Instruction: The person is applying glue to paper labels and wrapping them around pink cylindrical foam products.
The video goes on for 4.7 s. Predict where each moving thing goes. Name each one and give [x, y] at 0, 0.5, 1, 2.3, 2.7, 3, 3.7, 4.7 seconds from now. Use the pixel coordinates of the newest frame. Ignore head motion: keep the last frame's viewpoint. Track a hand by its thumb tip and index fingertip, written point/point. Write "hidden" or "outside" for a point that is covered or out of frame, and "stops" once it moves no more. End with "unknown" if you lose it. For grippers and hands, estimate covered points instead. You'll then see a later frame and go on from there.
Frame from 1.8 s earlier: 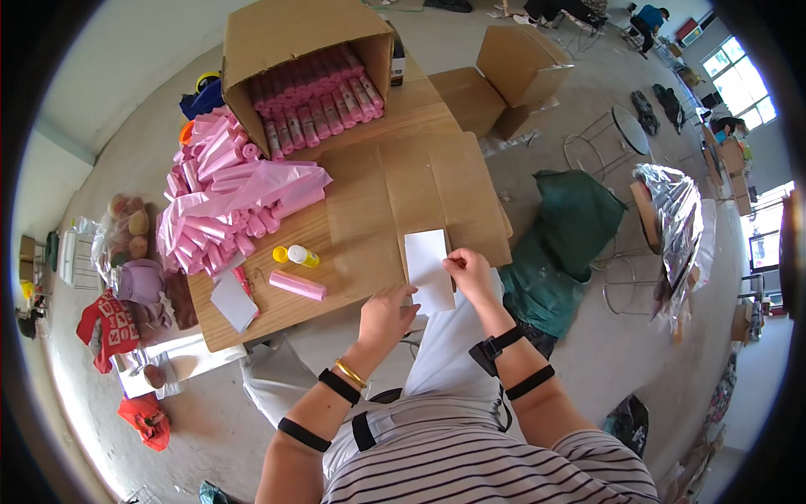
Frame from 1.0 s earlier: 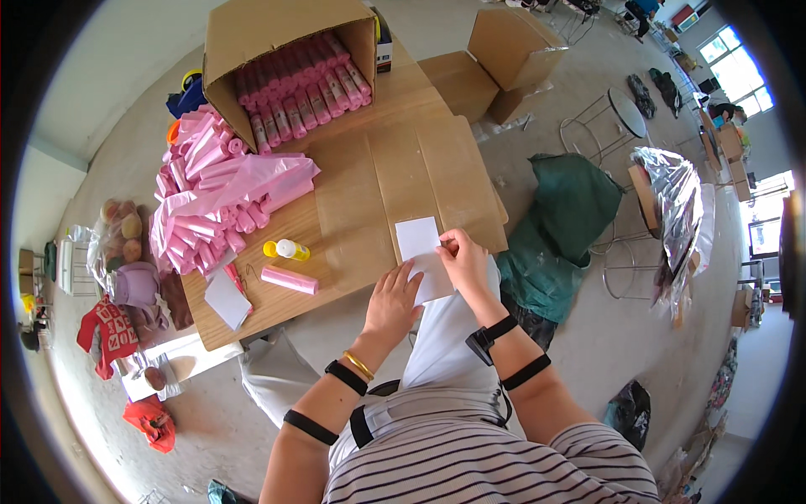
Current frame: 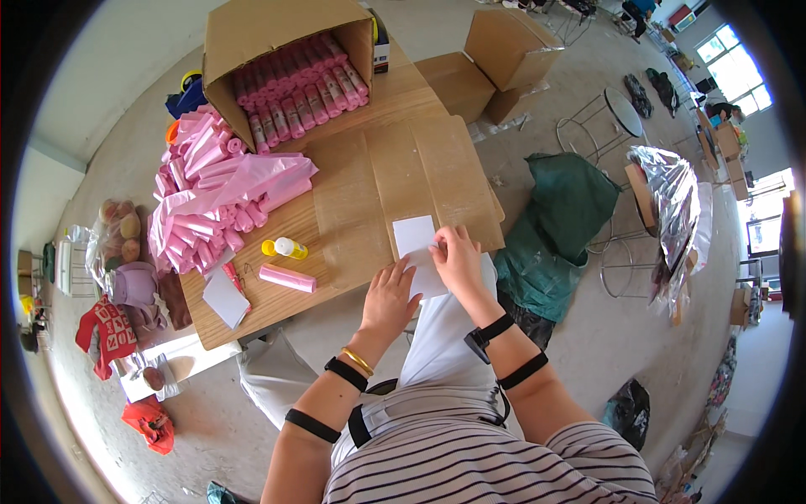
yellow glue stick: [291, 248] [291, 248] [294, 236] [400, 231] [404, 244] [414, 238] [437, 240] [427, 233]
left hand: [419, 298]/[412, 269] [420, 297]/[415, 267] [426, 290]/[423, 270] stops
right hand: [435, 249]/[438, 240] [411, 246]/[403, 230] [304, 252]/[307, 231] [409, 238]/[407, 222] [415, 247]/[410, 231] [423, 244]/[422, 229] [438, 246]/[439, 232] [433, 240]/[437, 226]

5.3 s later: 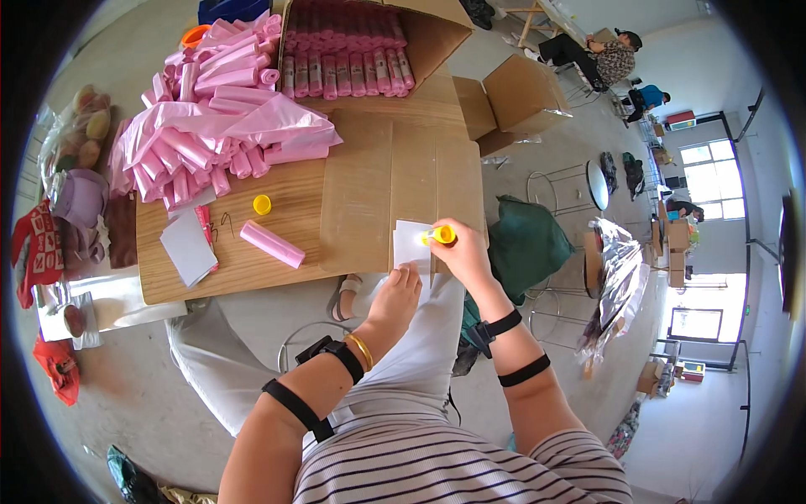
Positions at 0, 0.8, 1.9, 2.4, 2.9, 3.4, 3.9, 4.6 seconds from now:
yellow glue stick: [440, 236] [418, 225] [447, 230] [455, 232] [454, 242] [432, 253] [451, 234] [446, 209]
right hand: [429, 240]/[436, 229] [414, 229]/[420, 217] [440, 233]/[447, 224] [442, 234]/[449, 224] [445, 246]/[451, 236] [426, 260]/[432, 245] [446, 239]/[452, 227] [429, 211]/[435, 203]

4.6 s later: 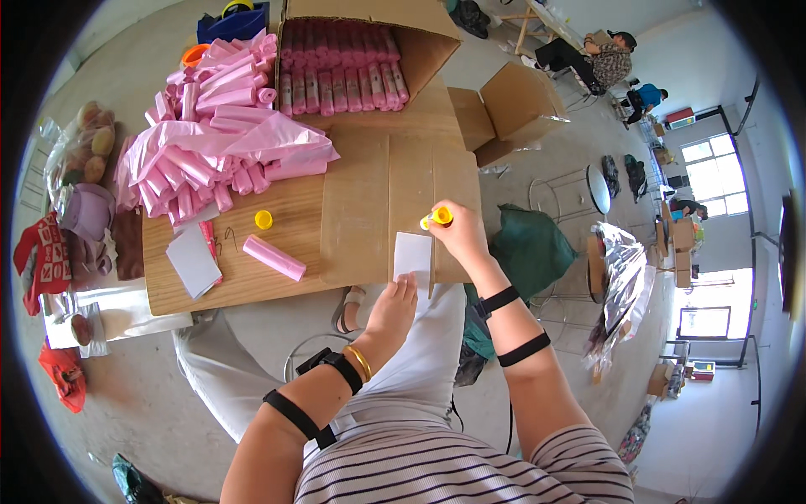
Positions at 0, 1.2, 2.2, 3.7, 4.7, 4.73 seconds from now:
yellow glue stick: [437, 218] [431, 209] [417, 197] stops
pink cylindrical roll: [275, 257] [275, 257] [272, 258] [393, 313] [413, 301] [411, 300]
left hand: [401, 312]/[407, 282] [408, 311]/[407, 277] [304, 279]/[305, 251] [267, 253]/[257, 230] [387, 305]/[388, 281] [400, 313]/[402, 288]
right hand: [422, 222]/[428, 213] [419, 218]/[419, 208] [440, 266]/[448, 252] [393, 293]/[390, 298] [414, 284]/[405, 288] [413, 283]/[404, 287]

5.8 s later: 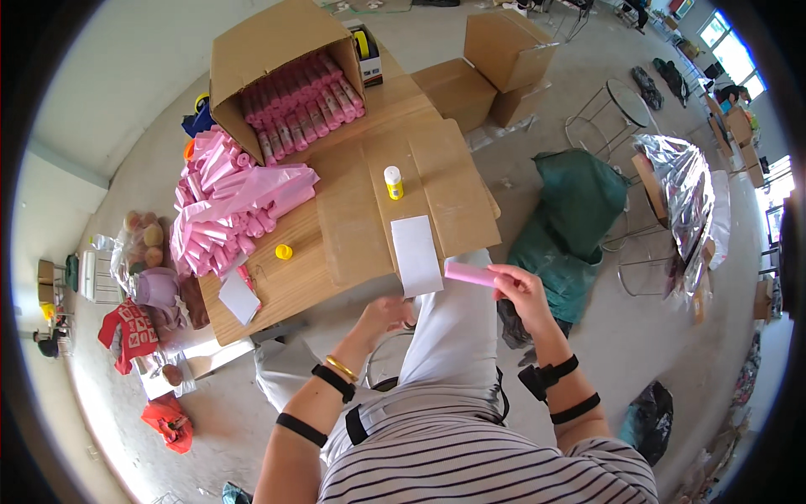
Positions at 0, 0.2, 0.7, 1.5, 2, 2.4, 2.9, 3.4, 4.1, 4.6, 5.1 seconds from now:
white paper label: [417, 256] [417, 255] [409, 248] [344, 287] [292, 346] [286, 367] [294, 386] [310, 370] [323, 404] [326, 418] [327, 427]
pink cylindrical roll: [477, 275] [480, 267] [484, 254] [364, 306] [311, 349] [305, 366] [308, 369] [329, 358] [332, 377] [335, 390] [337, 398]
left hand: [412, 304]/[412, 304] [411, 286]/[413, 295] [411, 264]/[410, 255] [358, 325]/[364, 303] [315, 356]/[324, 336] [315, 375]/[320, 354] [317, 369]/[318, 351] [299, 381]/[294, 345] [301, 384]/[302, 368] [306, 393]/[308, 383] [306, 400]/[311, 391]
right hand: [497, 280]/[490, 269] [497, 273]/[491, 262] [502, 261]/[496, 250] [399, 313]/[386, 292] [368, 358]/[336, 345] [363, 367]/[324, 361] [370, 378]/[340, 358] [353, 346]/[348, 331] [355, 368]/[346, 361] [354, 378]/[348, 372] [356, 386]/[346, 380]

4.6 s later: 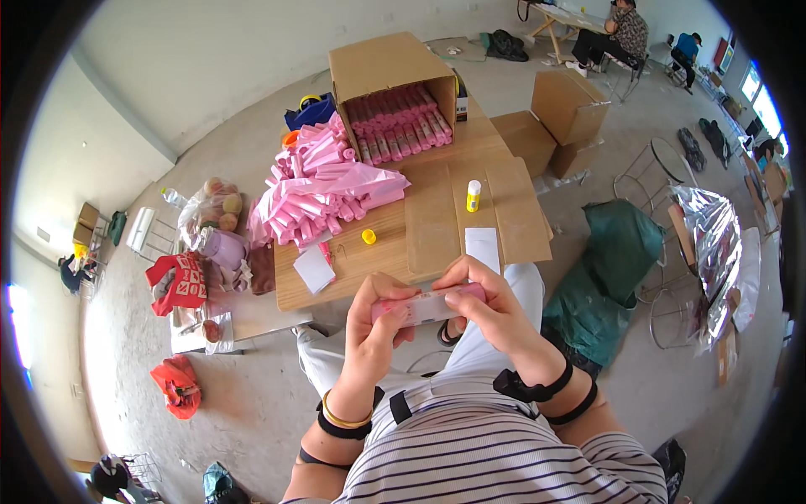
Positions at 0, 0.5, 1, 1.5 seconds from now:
left hand: [402, 305]/[406, 297] [399, 311]/[406, 304] [392, 309]/[404, 301] [388, 319]/[399, 315]
right hand: [448, 294]/[442, 291] [448, 300]/[439, 297] [444, 303]/[434, 298] [444, 319]/[434, 308]

